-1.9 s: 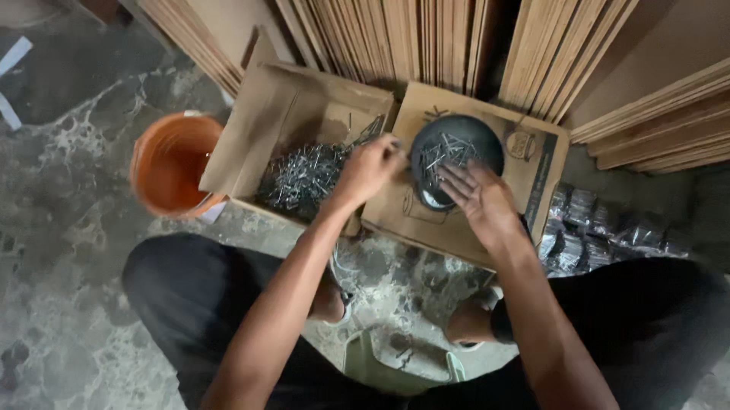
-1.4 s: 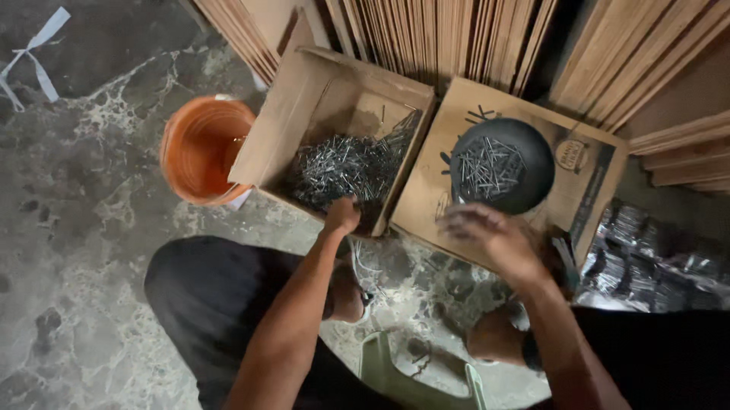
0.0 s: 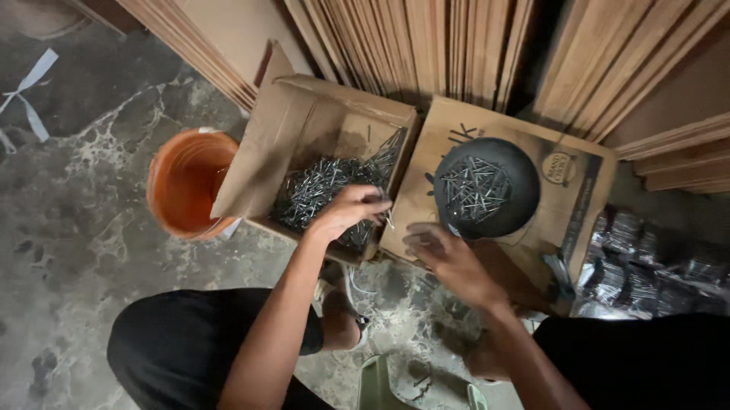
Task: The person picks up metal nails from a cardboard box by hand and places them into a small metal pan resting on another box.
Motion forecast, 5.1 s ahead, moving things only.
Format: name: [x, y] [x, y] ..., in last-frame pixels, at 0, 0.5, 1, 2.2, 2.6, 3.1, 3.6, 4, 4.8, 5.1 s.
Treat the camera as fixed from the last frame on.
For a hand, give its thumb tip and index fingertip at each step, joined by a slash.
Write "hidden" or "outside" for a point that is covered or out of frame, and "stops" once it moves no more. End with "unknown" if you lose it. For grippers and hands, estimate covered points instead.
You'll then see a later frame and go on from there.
small bunch of metal nails: [386, 212] [448, 212] [441, 199] hidden hidden hidden hidden hidden hidden hidden
small bunch of metal nails: hidden hidden hidden hidden hidden hidden [455, 215] [442, 193] hidden hidden
left hand: [389, 206]/[388, 203] [455, 212]/[448, 201] [448, 209]/[443, 199] [354, 234]/[356, 241] [359, 237]/[354, 239] [350, 221]/[347, 218] [452, 225]/[450, 215] [440, 210]/[436, 205] [359, 233]/[358, 232] [357, 243]/[356, 246]
right hand: [417, 251]/[409, 229] [441, 225]/[443, 221] [467, 212]/[491, 202] [434, 234]/[422, 233] [433, 234]/[423, 232] [433, 240]/[419, 234] [458, 212]/[460, 208] [483, 202]/[469, 208] [451, 220]/[437, 218] [435, 231]/[422, 227]

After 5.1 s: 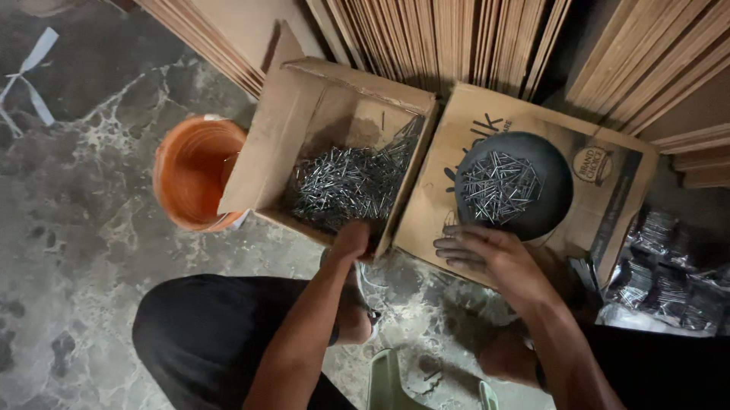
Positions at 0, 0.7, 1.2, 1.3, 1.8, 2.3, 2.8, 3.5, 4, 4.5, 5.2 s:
small bunch of metal nails: hidden hidden hidden hidden [460, 202] [477, 190] [461, 202] hidden hidden hidden hidden
left hand: [369, 236]/[368, 239] [365, 232]/[364, 237] [361, 226]/[360, 225] [358, 222]/[357, 216] [452, 205]/[457, 207] [469, 201]/[475, 198] [462, 203]/[459, 202] [345, 227]/[346, 229] [348, 231]/[347, 236] [389, 194]/[389, 185] [385, 187]/[381, 186]
right hand: [459, 237]/[444, 230] [475, 228]/[461, 222] [468, 234]/[455, 228] [470, 236]/[455, 228] [471, 222]/[470, 212] [519, 211]/[514, 217] [491, 213]/[485, 211] [431, 242]/[425, 246] [438, 239]/[432, 245] [445, 230]/[441, 232] [521, 217]/[507, 215]

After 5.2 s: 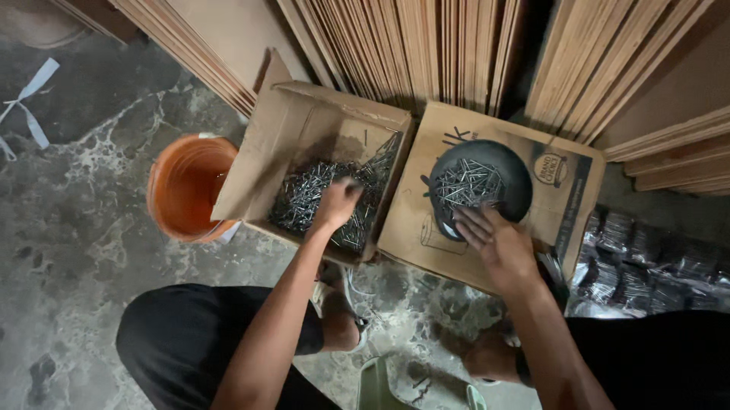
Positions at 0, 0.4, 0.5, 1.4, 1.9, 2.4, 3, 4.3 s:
small bunch of metal nails: hidden hidden hidden hidden hidden [428, 193] [460, 217] hidden
left hand: [368, 193]/[365, 192] [346, 244]/[345, 246] [344, 245]/[343, 245] [350, 242]/[350, 243] [343, 221]/[345, 219] [430, 203]/[428, 192] [459, 220]/[459, 210] [342, 244]/[340, 245]
right hand: [482, 206]/[473, 208] [442, 218]/[438, 215] [442, 216]/[435, 214] [438, 222]/[432, 219] [441, 228]/[431, 222] [426, 227]/[436, 218] [464, 209]/[465, 212] [437, 219]/[439, 209]

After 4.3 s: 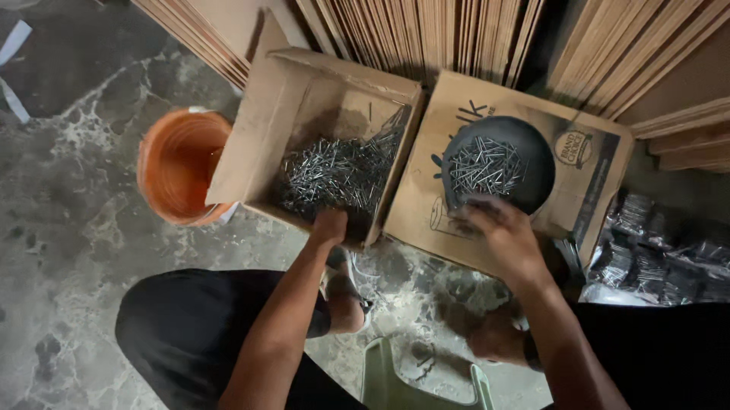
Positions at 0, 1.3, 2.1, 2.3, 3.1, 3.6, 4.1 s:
small bunch of metal nails: hidden hidden [394, 182] [454, 200] [461, 214] hidden hidden
left hand: [345, 225]/[342, 227] [345, 216]/[344, 221] [390, 190]/[393, 182] [448, 210]/[453, 206] [464, 206]/[462, 191] [344, 217]/[343, 219] [338, 222]/[336, 229]
right hand: [453, 208]/[453, 197] [444, 220]/[440, 216] [447, 223]/[445, 207] [445, 247]/[437, 201] [460, 203]/[455, 201] [483, 207]/[463, 197] [447, 214]/[434, 211]

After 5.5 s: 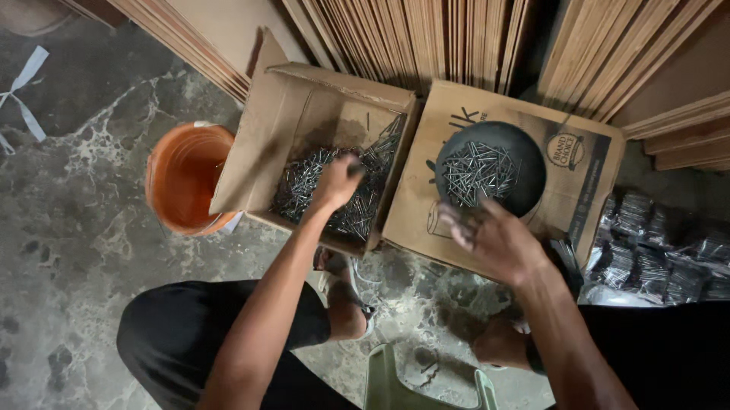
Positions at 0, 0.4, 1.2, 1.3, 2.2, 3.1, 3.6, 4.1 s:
left hand: [366, 176]/[363, 173] [338, 227]/[335, 229] [338, 228]/[337, 234] [337, 226]/[338, 228] [443, 191]/[438, 164] [338, 228]/[338, 232] [343, 228]/[344, 236] [362, 215]/[354, 216]
right hand: [475, 192]/[450, 205] [442, 218]/[425, 217] [422, 224]/[410, 225] [422, 225]/[411, 224] [467, 208]/[457, 194] [433, 214]/[420, 213] [437, 217]/[425, 216] [436, 218]/[423, 209]

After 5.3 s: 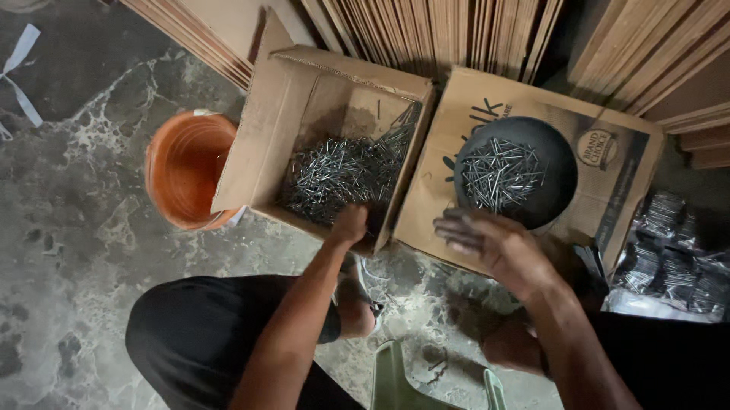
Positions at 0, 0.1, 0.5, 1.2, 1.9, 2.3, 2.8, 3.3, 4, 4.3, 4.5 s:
small bunch of metal nails: hidden hidden hidden hidden hidden hidden hidden hidden hidden [458, 203] [466, 228]
left hand: [363, 226]/[365, 220] [364, 218]/[366, 204] [372, 199]/[377, 200] [365, 186]/[364, 187] [472, 233]/[476, 220] [447, 165]/[436, 162] [361, 208]/[358, 206] [369, 210]/[365, 213] [372, 184]/[374, 184] [450, 210]/[453, 206] [464, 214]/[474, 211]
right hand: [465, 215]/[445, 212] [456, 222]/[442, 218] [429, 236]/[419, 229] [432, 236]/[420, 227] [491, 205]/[475, 204] [517, 188]/[495, 191] [475, 207]/[462, 203] [465, 218]/[453, 213] [461, 225]/[447, 218] [463, 206]/[455, 202] [472, 205]/[465, 199]

